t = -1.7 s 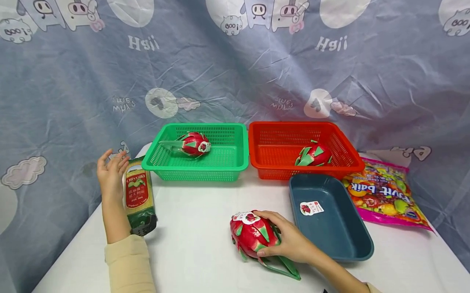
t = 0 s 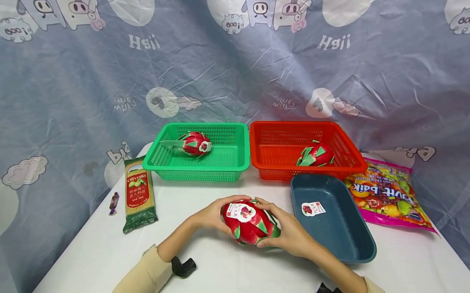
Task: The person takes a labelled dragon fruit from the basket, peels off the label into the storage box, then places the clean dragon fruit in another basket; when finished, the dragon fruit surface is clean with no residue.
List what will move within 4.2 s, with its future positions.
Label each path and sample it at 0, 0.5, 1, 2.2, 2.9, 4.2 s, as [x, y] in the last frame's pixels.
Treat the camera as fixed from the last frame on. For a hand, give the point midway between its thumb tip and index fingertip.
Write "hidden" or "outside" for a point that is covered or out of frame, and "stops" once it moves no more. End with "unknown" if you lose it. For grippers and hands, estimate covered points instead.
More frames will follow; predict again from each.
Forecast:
red dragon fruit: [250, 222] [246, 218] [244, 216] [245, 215] [239, 195] [242, 197]
white fruit label sticker: [241, 212] [240, 211] [243, 211] [245, 211] [241, 195] [244, 202]
left hand: [248, 217] [246, 211] [246, 211] [250, 211] [240, 195] [246, 200]
right hand: [261, 226] [261, 222] [264, 214] [248, 209] [259, 196] [262, 200]

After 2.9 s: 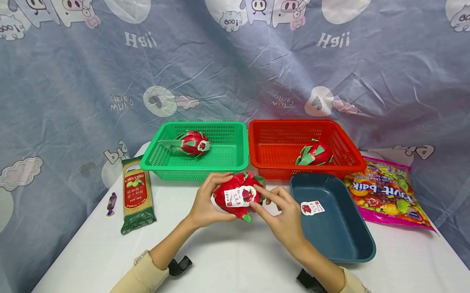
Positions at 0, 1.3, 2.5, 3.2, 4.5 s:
white fruit label sticker: [240, 196] [243, 203] [243, 203] [245, 219] [317, 222]
right hand: [259, 196] [261, 201] [263, 207] [278, 218] [325, 211]

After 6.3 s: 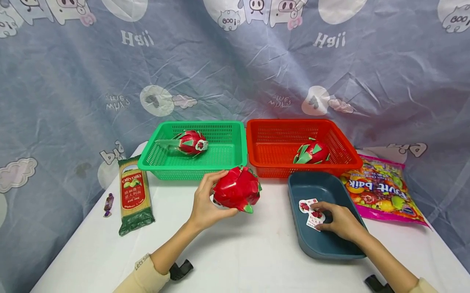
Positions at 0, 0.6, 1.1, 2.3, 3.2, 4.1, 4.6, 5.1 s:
red dragon fruit: [237, 189] [235, 187] [236, 188] [264, 143] [284, 130] [282, 146] [287, 145] [283, 150]
left hand: [239, 190] [236, 189] [237, 189] [265, 146] [288, 130] [286, 146] [290, 144] [284, 146]
right hand: [318, 218] [327, 204] [377, 140] [354, 156] stops

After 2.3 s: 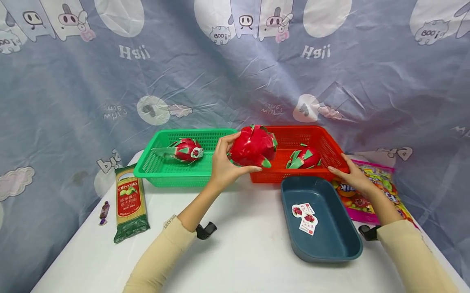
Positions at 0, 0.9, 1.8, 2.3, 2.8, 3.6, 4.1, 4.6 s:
red dragon fruit: [253, 147] [275, 136] [274, 152] [279, 150] [275, 155] stops
left hand: [254, 150] [278, 135] [278, 151] [281, 149] [276, 151] [238, 139] [150, 151] unknown
right hand: [342, 160] [342, 160] [343, 161] [343, 161] [343, 160] [342, 160] [340, 160] [327, 150]

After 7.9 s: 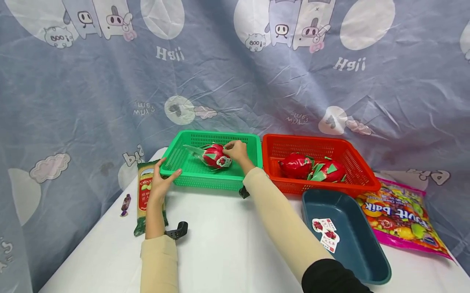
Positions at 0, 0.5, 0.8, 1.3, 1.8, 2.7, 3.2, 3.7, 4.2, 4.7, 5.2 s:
red dragon fruit: [214, 156] [211, 157] [211, 158] [211, 160] [212, 154] [254, 196] [261, 242] [258, 239] [258, 235] [259, 229] [257, 220]
white fruit label sticker: [224, 162] [220, 158] [219, 163] [216, 167] [217, 160] [270, 206] [278, 250] [271, 239] [271, 236] [270, 227] [269, 218]
left hand: [177, 164] [177, 164] [177, 164] [178, 164] [177, 164] [177, 165] [170, 162] [212, 159] [261, 229] [262, 229] [261, 222]
right hand: [228, 149] [222, 153] [222, 156] [219, 157] [219, 151] [263, 188] [273, 233] [272, 230] [274, 226] [275, 223] [280, 218]

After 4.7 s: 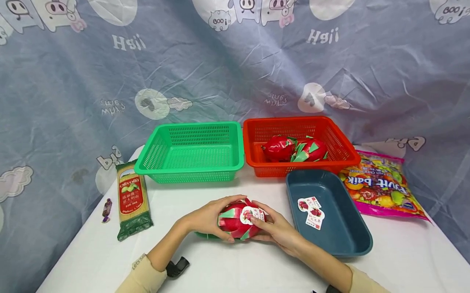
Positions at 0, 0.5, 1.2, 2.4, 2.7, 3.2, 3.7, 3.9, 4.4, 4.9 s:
red dragon fruit: [240, 220] [238, 211] [242, 213] [244, 211] [245, 211] [243, 210] [243, 211] [244, 211] [235, 201] [232, 200]
white fruit label sticker: [252, 216] [249, 207] [255, 212] [256, 207] [256, 208] [254, 209] [253, 210] [253, 211] [281, 196] [323, 205]
left hand: [244, 218] [242, 212] [248, 216] [249, 213] [251, 213] [248, 212] [247, 213] [247, 213] [239, 203] [237, 202]
right hand: [257, 211] [261, 205] [270, 202] [271, 200] [271, 202] [269, 204] [268, 208] [267, 210] [296, 191] [331, 196]

